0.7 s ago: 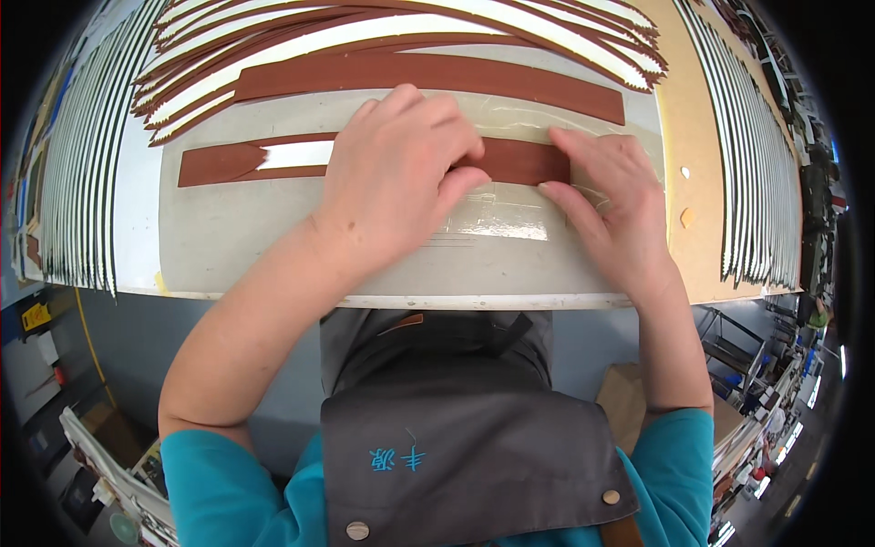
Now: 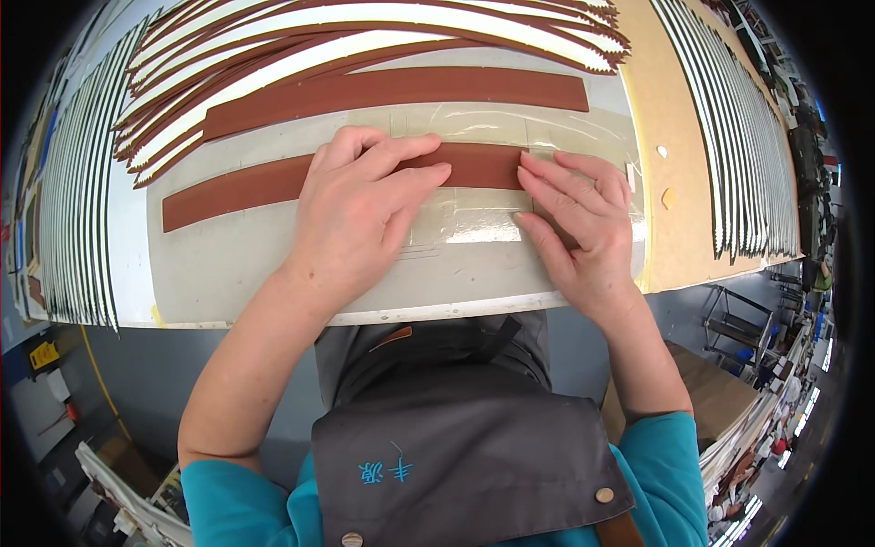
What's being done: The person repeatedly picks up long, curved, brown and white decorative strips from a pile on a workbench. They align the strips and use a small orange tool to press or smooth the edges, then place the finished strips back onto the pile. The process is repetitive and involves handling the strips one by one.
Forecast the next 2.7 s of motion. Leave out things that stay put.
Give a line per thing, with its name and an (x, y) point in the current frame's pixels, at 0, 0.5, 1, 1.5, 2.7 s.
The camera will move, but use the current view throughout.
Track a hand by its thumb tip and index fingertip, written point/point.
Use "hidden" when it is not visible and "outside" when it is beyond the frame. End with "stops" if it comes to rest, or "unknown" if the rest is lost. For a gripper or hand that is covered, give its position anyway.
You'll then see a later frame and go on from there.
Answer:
brown strip with white backing: (336, 171) (341, 177) (338, 181) (336, 182) (320, 179)
small orange tool: (669, 198) (669, 198) (669, 198) (669, 198) (560, 146)
left hand: (414, 191)/(436, 169) (402, 205)/(434, 177) (392, 224)/(430, 184) (386, 222)/(412, 183) (392, 218)/(415, 177)
right hand: (526, 215)/(519, 181) (525, 211)/(519, 184) (532, 208)/(525, 182) (537, 209)/(528, 181) (567, 147)/(568, 127)

